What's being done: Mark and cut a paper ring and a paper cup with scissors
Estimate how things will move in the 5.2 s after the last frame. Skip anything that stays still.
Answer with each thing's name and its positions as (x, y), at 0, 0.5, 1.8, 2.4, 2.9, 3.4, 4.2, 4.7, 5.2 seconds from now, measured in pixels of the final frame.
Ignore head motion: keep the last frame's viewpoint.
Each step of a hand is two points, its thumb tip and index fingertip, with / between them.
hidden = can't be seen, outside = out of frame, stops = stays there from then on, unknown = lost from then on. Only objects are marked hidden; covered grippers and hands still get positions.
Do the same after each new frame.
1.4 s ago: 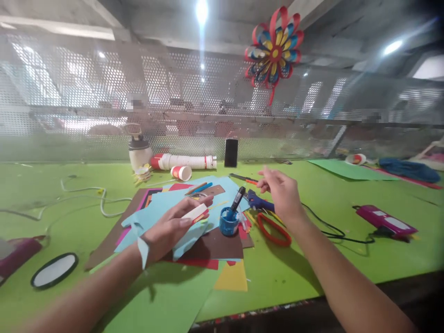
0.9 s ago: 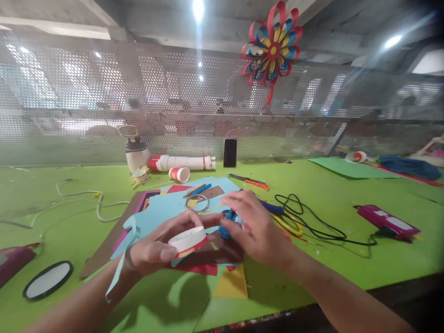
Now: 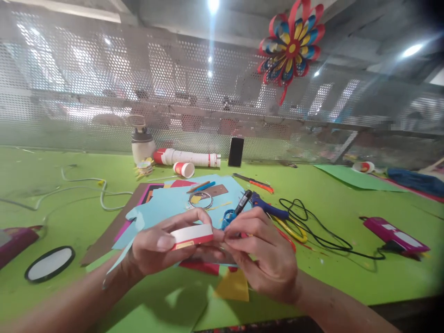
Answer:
white and red paper cup ring with green center: (191, 236) (191, 235) hidden hidden (157, 160) (170, 172) (192, 204) (194, 209) (194, 209)
light blue paper with circular cutout: (146, 220) (146, 220) (146, 232) (150, 222) (176, 240) stops
left hand: (169, 248)/(208, 231) (167, 245)/(206, 230) (215, 260)/(219, 240) (199, 187)/(205, 182) (151, 151)/(162, 158) (172, 167)/(175, 168) (187, 202)/(199, 201) (191, 208)/(199, 204) (190, 206)/(201, 202)
right hand: (232, 242)/(224, 252) (233, 240)/(226, 234) (180, 278)/(162, 253) (138, 194)/(138, 197) (183, 270)/(184, 254) (180, 267)/(182, 247) (273, 218)/(273, 210) (271, 190)/(272, 186) (273, 211)/(272, 205)

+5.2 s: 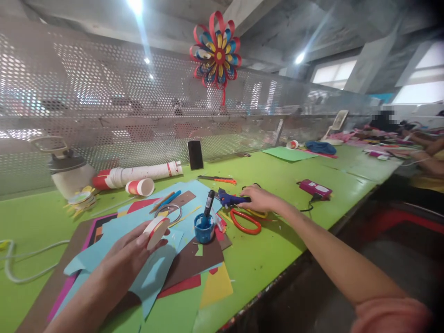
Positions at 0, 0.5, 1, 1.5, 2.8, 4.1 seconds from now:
white and red paper cup ring with green center: (156, 232) (158, 230) (159, 232) (156, 231) (152, 235) (131, 227)
scissors with red and yellow handles: (237, 215) (237, 215) (237, 215) (238, 210) (310, 320) hidden
blue hot glue gun: (230, 199) (228, 179) (222, 181) stops
left hand: (150, 231)/(164, 221) (151, 227)/(161, 222) (154, 230)/(165, 224) (150, 228)/(161, 224) (146, 247)/(164, 222) (148, 245)/(135, 205)
right hand: (239, 201)/(237, 196) (237, 185)/(236, 180) (228, 184)/(228, 179) (239, 206)/(237, 200) (328, 307)/(271, 268) unknown

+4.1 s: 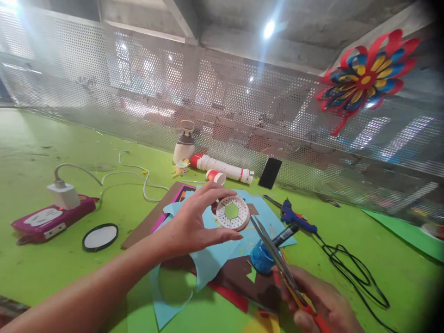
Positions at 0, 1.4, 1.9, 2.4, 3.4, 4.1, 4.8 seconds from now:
white and red paper cup ring with green center: (232, 213) (229, 213) (234, 210) (232, 210) (232, 210) (229, 210) (239, 225)
scissors with red and yellow handles: hidden (288, 282) (290, 280) (289, 276) (287, 277) (287, 276) (304, 269)
left hand: (241, 239)/(240, 196) (239, 244)/(236, 202) (234, 229)/(238, 188) (229, 228)/(237, 189) (233, 225)/(238, 186) (233, 229)/(236, 187) (239, 249)/(246, 191)

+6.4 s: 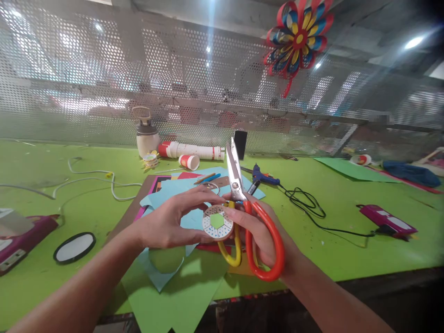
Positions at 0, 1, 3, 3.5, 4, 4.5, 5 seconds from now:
white and red paper cup ring with green center: (218, 222) (216, 212) (179, 170) (187, 178) (188, 181) stops
scissors with red and yellow handles: (239, 194) (241, 195) hidden hidden (240, 227) stops
left hand: (212, 241)/(228, 203) (208, 230)/(223, 196) (180, 188)/(181, 156) (185, 197)/(191, 162) (183, 200)/(194, 166) (185, 203)/(195, 167) (187, 201)/(197, 167)

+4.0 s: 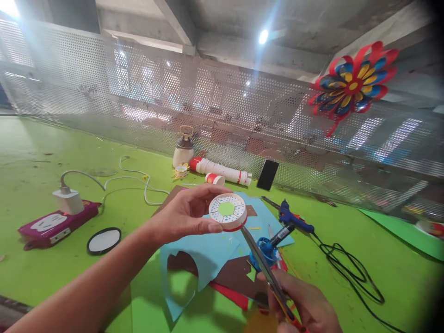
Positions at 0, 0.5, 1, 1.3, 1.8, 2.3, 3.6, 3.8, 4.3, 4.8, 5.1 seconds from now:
white and red paper cup ring with green center: (228, 211) (229, 213) (230, 213) (231, 213) (234, 212) (231, 213) (227, 209) (229, 214) (231, 220) stops
scissors with red and yellow handles: (271, 279) (272, 281) (272, 280) (273, 280) (274, 279) (274, 282) (270, 282) (272, 284) (275, 285) stops
left hand: (221, 232)/(235, 195) (222, 235)/(236, 197) (225, 234)/(237, 198) (227, 233)/(238, 199) (231, 226)/(243, 204) (226, 227)/(242, 200) (225, 225)/(235, 201) (225, 236)/(234, 200) (227, 254)/(236, 203) (229, 252)/(236, 203) (230, 255)/(236, 204)
right hand: outside/(261, 279) outside/(260, 278) outside/(260, 280) outside/(261, 281) outside/(261, 279) outside/(260, 283) (269, 321)/(260, 274) (267, 321)/(263, 272) (270, 317)/(268, 275) stops

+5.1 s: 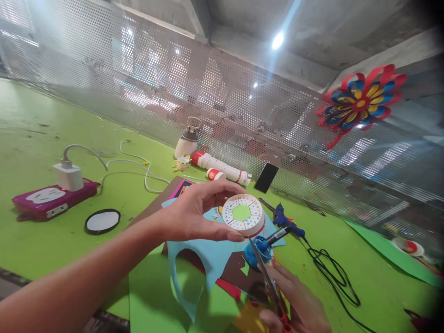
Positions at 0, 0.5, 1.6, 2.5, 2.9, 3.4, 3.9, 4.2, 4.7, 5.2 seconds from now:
white and red paper cup ring with green center: (243, 215) (243, 213) (243, 210) (238, 211) (228, 211) (232, 201) (238, 207) (233, 201) (236, 206) (239, 210)
scissors with red and yellow handles: (271, 282) (269, 281) (270, 284) (269, 287) (262, 284) (267, 273) (267, 274) (272, 272) (265, 274) (265, 273)
left hand: (241, 246)/(248, 199) (242, 240)/(248, 199) (247, 233)/(251, 200) (243, 227)/(252, 201) (228, 227)/(239, 201) (235, 216)/(238, 188) (245, 225)/(241, 194) (243, 216)/(235, 187) (246, 220)/(240, 192) (245, 226)/(245, 194)
right hand: (263, 312)/(263, 270) (264, 313)/(263, 272) (265, 310)/(262, 271) (265, 317)/(257, 276) (260, 287)/(253, 272) (266, 279)/(259, 266) (266, 276)/(258, 261) (267, 276)/(263, 259) (262, 281)/(257, 259) (265, 286)/(258, 261)

